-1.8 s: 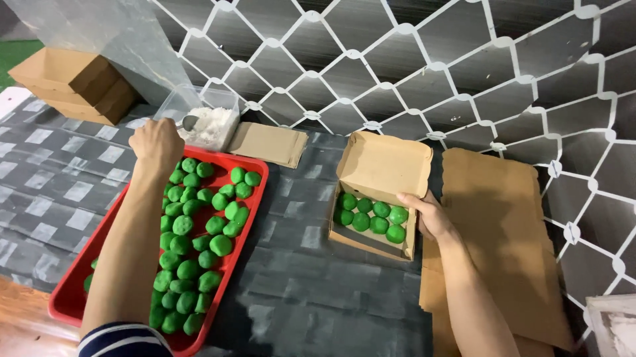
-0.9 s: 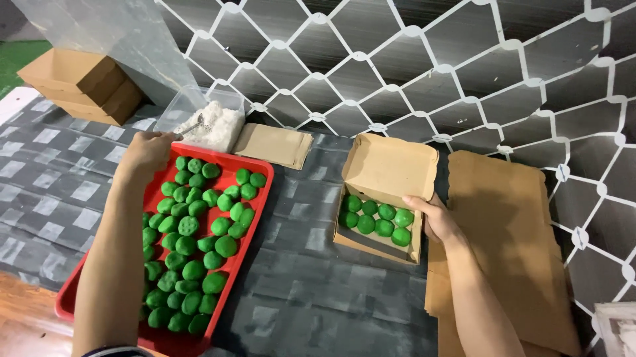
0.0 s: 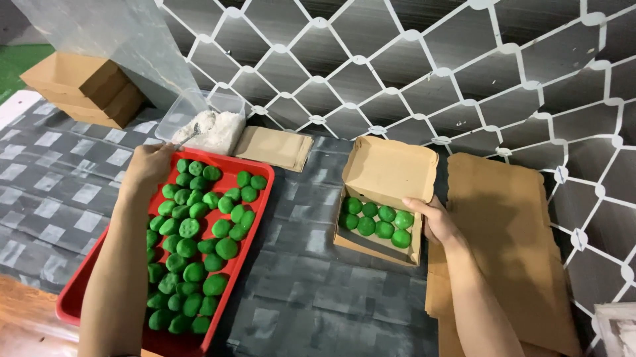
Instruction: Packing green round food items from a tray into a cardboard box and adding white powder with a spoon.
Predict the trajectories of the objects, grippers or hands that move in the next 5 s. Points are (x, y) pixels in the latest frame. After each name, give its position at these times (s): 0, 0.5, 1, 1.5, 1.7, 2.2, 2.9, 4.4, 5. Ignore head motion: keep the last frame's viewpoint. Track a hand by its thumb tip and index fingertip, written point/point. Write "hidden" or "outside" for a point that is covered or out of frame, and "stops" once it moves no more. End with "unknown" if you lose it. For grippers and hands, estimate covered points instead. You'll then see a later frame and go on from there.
metal spoon: (186, 140) (187, 139) (190, 138) (187, 139) (187, 136) (229, 144) (360, 226) (359, 244) (228, 132)
left hand: (172, 146)/(176, 154) (172, 150)/(177, 160) (174, 151)/(176, 162) (170, 152)/(175, 167) (167, 150)/(173, 165) (207, 154)/(213, 165) (335, 220)/(334, 234) (320, 249)/(330, 242) (203, 148)/(209, 153)
right hand: (400, 198)/(404, 172) (401, 197)/(403, 173) (399, 198)/(402, 172) (399, 196)/(403, 173) (400, 197)/(402, 171) (401, 199)/(406, 171) (406, 194)/(407, 181) (412, 205)/(411, 174) (406, 202)/(407, 178)

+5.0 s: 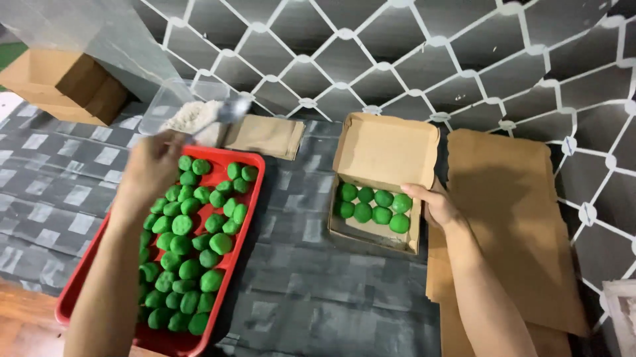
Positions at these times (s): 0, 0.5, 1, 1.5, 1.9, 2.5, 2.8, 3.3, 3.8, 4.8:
metal spoon: (210, 123) (171, 116) (186, 122) (175, 118) (161, 133) (166, 131) (166, 132) (163, 133) (171, 133) (171, 135)
left hand: (185, 142)/(192, 146) (160, 130)/(160, 129) (178, 123)/(177, 129) (160, 123)/(171, 130) (144, 141)/(142, 151) (150, 140)/(158, 146) (152, 139)/(144, 154) (150, 142)/(148, 149) (154, 143)/(151, 153) (151, 146)/(160, 153)

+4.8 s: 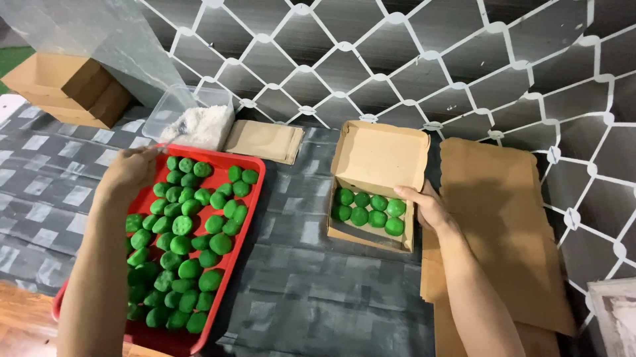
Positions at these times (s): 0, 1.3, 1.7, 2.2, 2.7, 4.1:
metal spoon: (173, 140) (330, 210) (337, 231) (343, 237) (335, 231) (319, 202)
left hand: (153, 150)/(162, 157) (305, 205)/(307, 220) (309, 227)/(311, 229) (290, 250)/(314, 239) (280, 246)/(306, 233) (286, 197)/(294, 218)
right hand: (398, 189)/(396, 159) (396, 189)/(397, 166) (400, 189)/(398, 166) (403, 194)/(402, 164) (402, 194)/(398, 165) (356, 207)/(364, 212)

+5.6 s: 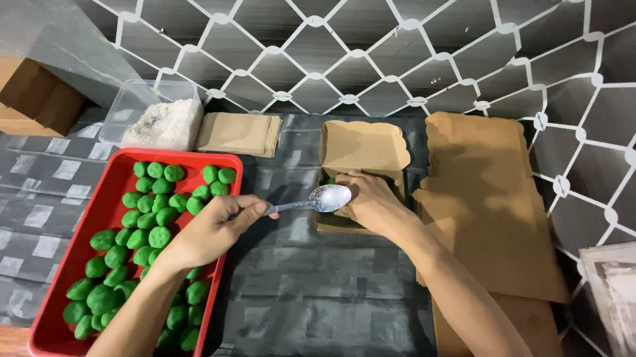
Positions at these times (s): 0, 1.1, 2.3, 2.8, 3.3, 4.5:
metal spoon: (303, 204) (306, 203) (312, 220) (279, 182) (137, 119) (133, 130)
left hand: (263, 199)/(269, 227) (274, 209)/(282, 215) (281, 226)/(275, 234) (237, 197)/(249, 209) (114, 141)/(118, 137) (117, 148)/(128, 155)
right hand: (342, 200)/(343, 200) (416, 136)/(431, 136) (398, 161)/(400, 172) (389, 157)/(389, 162) (395, 160)/(399, 175) (393, 163)/(395, 171)

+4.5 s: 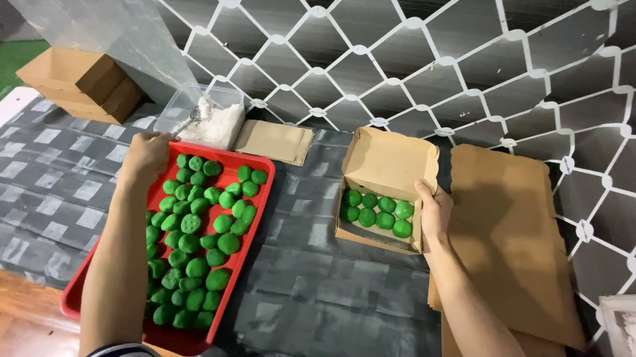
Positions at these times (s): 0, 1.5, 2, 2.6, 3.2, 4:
metal spoon: (185, 125) (176, 135) (219, 141) (308, 181) (330, 213) (355, 220)
left hand: (169, 139)/(176, 146) (156, 144)/(151, 164) (193, 149)/(179, 178) (273, 182)/(276, 200) (306, 205)/(289, 221) (305, 225)/(327, 217)
right hand: (418, 186)/(418, 194) (418, 181)/(423, 196) (419, 182)/(427, 204) (416, 177)/(416, 189) (421, 183)/(423, 195) (423, 184)/(429, 202)

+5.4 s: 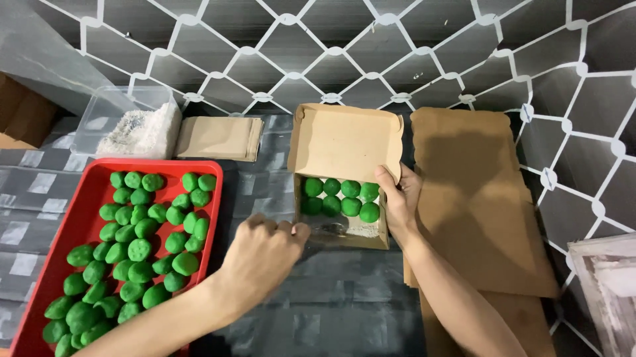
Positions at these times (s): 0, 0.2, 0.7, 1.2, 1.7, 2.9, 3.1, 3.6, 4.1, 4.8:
metal spoon: (320, 229) (320, 222) (309, 220) (305, 222) (323, 229) (341, 231) (332, 225) (273, 202) (98, 132) (119, 129)
left hand: (281, 237)/(292, 229) (264, 239)/(287, 225) (259, 232)/(281, 224) (256, 236)/(271, 234) (277, 238)/(293, 230) (294, 243)/(311, 234) (276, 255)/(295, 234) (217, 218)/(238, 212) (85, 145)/(88, 144) (110, 137)/(115, 142)
right hand: (379, 167)/(378, 177) (379, 168)/(397, 191) (378, 169)/(391, 190) (379, 169)/(388, 187) (380, 169)/(392, 191) (377, 167)/(389, 189) (377, 168)/(388, 189) (372, 160)/(376, 170) (373, 155)/(374, 157) (372, 155)/(373, 155)

